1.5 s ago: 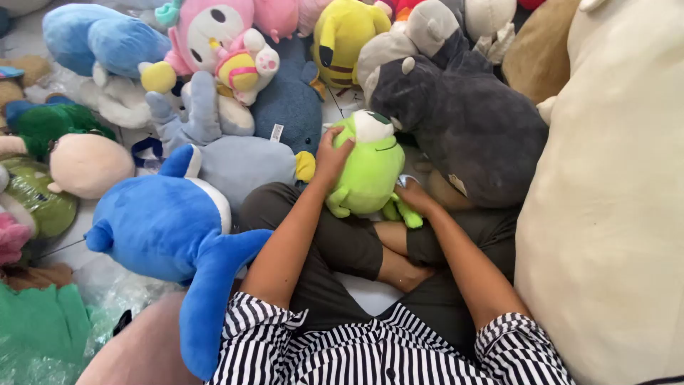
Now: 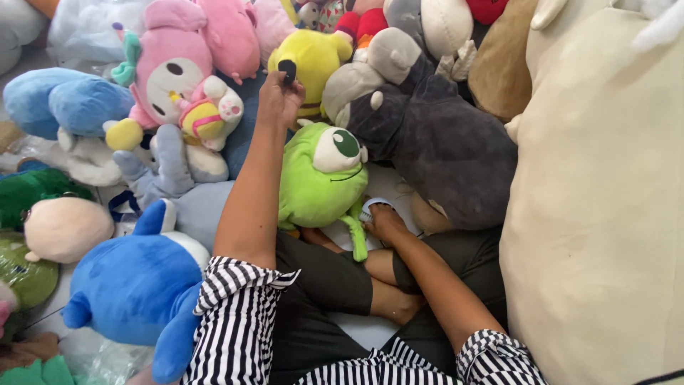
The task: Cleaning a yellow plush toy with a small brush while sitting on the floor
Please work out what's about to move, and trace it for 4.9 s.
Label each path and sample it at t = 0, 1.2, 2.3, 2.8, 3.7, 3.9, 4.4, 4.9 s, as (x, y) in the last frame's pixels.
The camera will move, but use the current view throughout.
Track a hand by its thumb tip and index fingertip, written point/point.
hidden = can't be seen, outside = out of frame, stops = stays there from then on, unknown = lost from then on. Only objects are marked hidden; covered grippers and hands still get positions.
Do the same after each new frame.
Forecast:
yellow Pikachu plush toy: (305, 70) (354, 230) (383, 259) (365, 240) (367, 229) (357, 231) stops
small pale blue brush: (374, 207) hidden hidden (432, 204) (408, 202) (381, 222) (422, 209) (418, 212)
left hand: (286, 71)/(287, 76) (370, 288)/(378, 240) (347, 277)/(321, 252) (311, 205)/(319, 203) (266, 231)/(306, 215) (352, 244)/(320, 217) (344, 249)/(314, 216) (336, 260)/(316, 224)
right hand: (364, 225)/(369, 208) (337, 234)/(349, 208) (346, 235)/(358, 216) (396, 221)/(411, 204) (379, 208)/(397, 182) (355, 228)/(363, 204) (406, 213)/(405, 191) (409, 211)/(402, 194)

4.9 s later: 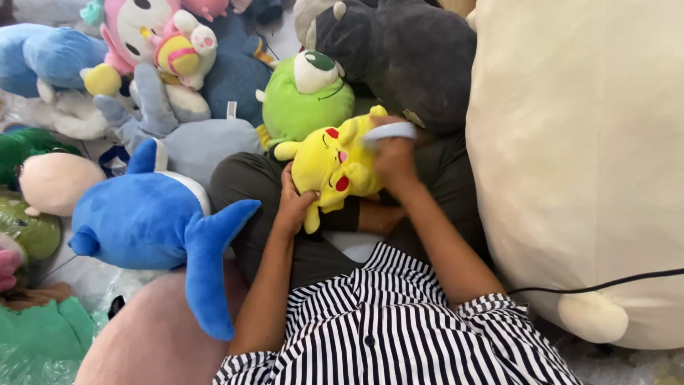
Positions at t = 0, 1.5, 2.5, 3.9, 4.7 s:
small pale blue brush: (389, 133) (385, 113) (358, 123) (366, 133) (374, 106)
left hand: (318, 193)/(296, 162) (319, 198)/(303, 165) (325, 161)/(299, 144) (313, 158)/(292, 146) (313, 161)/(292, 147)
right hand: (381, 132)/(373, 116) (377, 121)/(370, 96) (333, 138)/(330, 119) (337, 146)/(340, 138) (351, 117)/(350, 96)

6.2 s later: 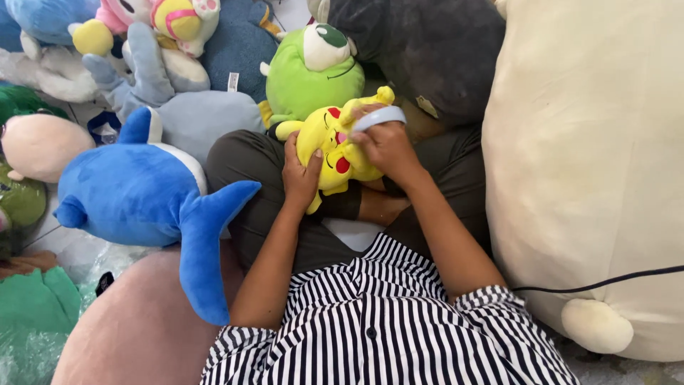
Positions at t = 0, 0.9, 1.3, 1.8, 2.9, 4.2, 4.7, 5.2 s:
yellow Pikachu plush toy: (340, 145) (342, 143) (345, 142) (346, 137) (352, 147) (350, 133) (377, 133) (368, 128)
small pale blue brush: (377, 119) (393, 107) (415, 114) (415, 115) (424, 114) (421, 100) (437, 137) (414, 155)
left hand: (318, 148)/(296, 130) (319, 145)/(296, 128) (320, 149)/(294, 131) (373, 159)/(353, 134) (356, 143)/(338, 134) (327, 126)/(309, 114) (334, 136)/(338, 125) (349, 110)/(340, 100)
right hand: (349, 133)/(350, 120) (367, 112)/(375, 111) (390, 119)/(398, 122) (400, 117)/(407, 95) (403, 116)/(416, 96) (420, 89)/(420, 82) (417, 131)/(441, 119) (380, 153)/(415, 135)

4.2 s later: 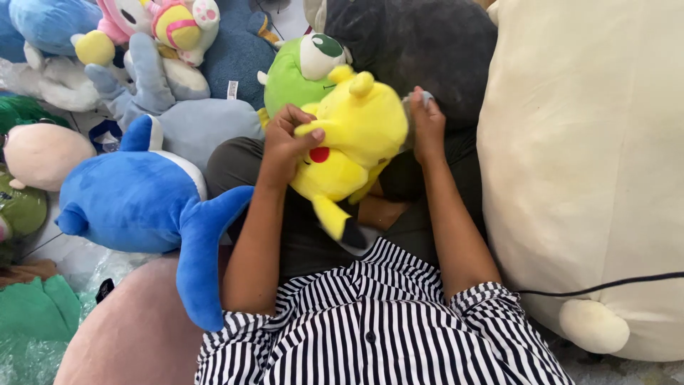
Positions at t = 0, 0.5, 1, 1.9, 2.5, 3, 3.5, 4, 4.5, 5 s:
yellow Pikachu plush toy: (347, 137) (374, 138) (365, 132) (361, 137) (361, 141) (357, 140) (356, 151) (357, 137) (356, 136) (355, 156)
green one-eyed plush toy: (303, 75) (303, 75) (303, 75) (310, 66) (289, 66) stops
small pale blue brush: (417, 105) (433, 141) (410, 158) (412, 160) (399, 164) (369, 162) (367, 148) (384, 141) (393, 132) (401, 146)
left hand: (324, 130)/(307, 118) (332, 141)/(336, 130) (347, 115)/(338, 105) (294, 93)/(278, 79) (372, 125)/(341, 112) (351, 145)/(342, 137) (341, 139)/(338, 139) (337, 121)/(336, 125) (332, 134)/(332, 130) (318, 134)/(294, 124)
right hand: (416, 94)/(417, 88) (413, 136)/(437, 124) (377, 156)/(411, 138) (388, 160)/(416, 144) (372, 162)/(390, 144) (340, 165)/(343, 146) (345, 156)/(344, 141) (358, 151)/(361, 138) (370, 142)/(372, 133) (380, 149)/(399, 128)

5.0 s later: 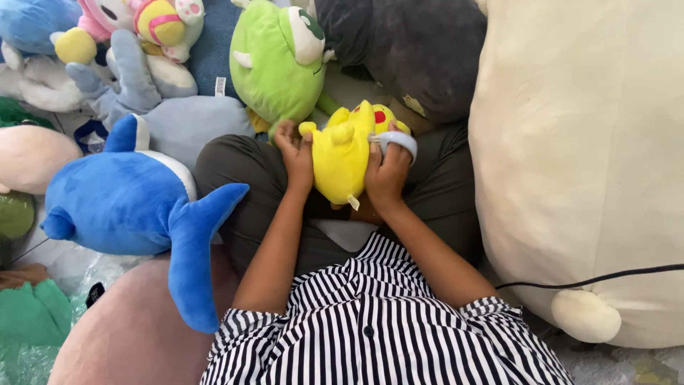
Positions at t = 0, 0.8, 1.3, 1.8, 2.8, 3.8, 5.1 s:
yellow Pikachu plush toy: (347, 153) (345, 149) (345, 148) (347, 153) (342, 148) (341, 134) (342, 131)
small pale blue brush: (393, 141) (399, 108) (402, 105) (391, 100) (382, 130) (400, 115) (336, 144)
left hand: (309, 131)/(285, 121) (319, 150)/(309, 142) (320, 153)/(310, 144) (322, 158)/(314, 148) (310, 147)/(304, 140) (343, 151)/(295, 120) (322, 153)/(295, 131)
right hand: (373, 145)/(391, 123) (387, 113)/(389, 86) (386, 113)/(390, 87) (366, 114)/(362, 97) (369, 138)/(358, 126) (387, 125)/(385, 98) (376, 113)/(373, 84)

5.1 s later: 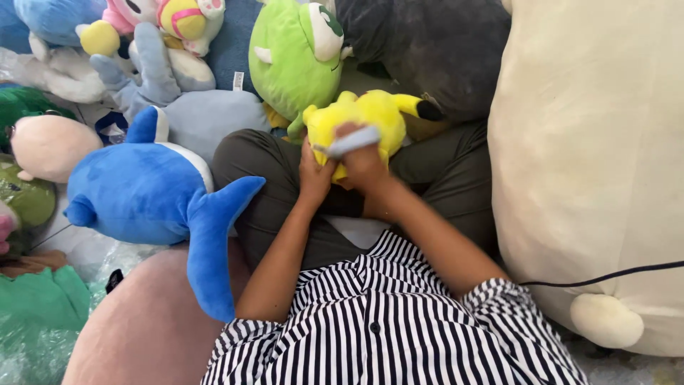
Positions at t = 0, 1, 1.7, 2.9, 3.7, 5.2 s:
yellow Pikachu plush toy: (358, 128) (364, 131) (343, 127) (353, 104) (360, 136) (360, 143)
small pale blue brush: (351, 141) (358, 105) (416, 97) (390, 138) (404, 123) (408, 84)
left hand: (337, 150)/(311, 127) (339, 167)/(316, 136) (322, 130)/(287, 75) (379, 130)/(340, 87) (355, 127)/(330, 95) (348, 156)/(344, 134)
right hand: (392, 111)/(390, 82) (342, 117)/(333, 108) (410, 121)/(403, 77) (362, 153)/(370, 146) (376, 133)/(388, 125) (396, 95)/(394, 67)

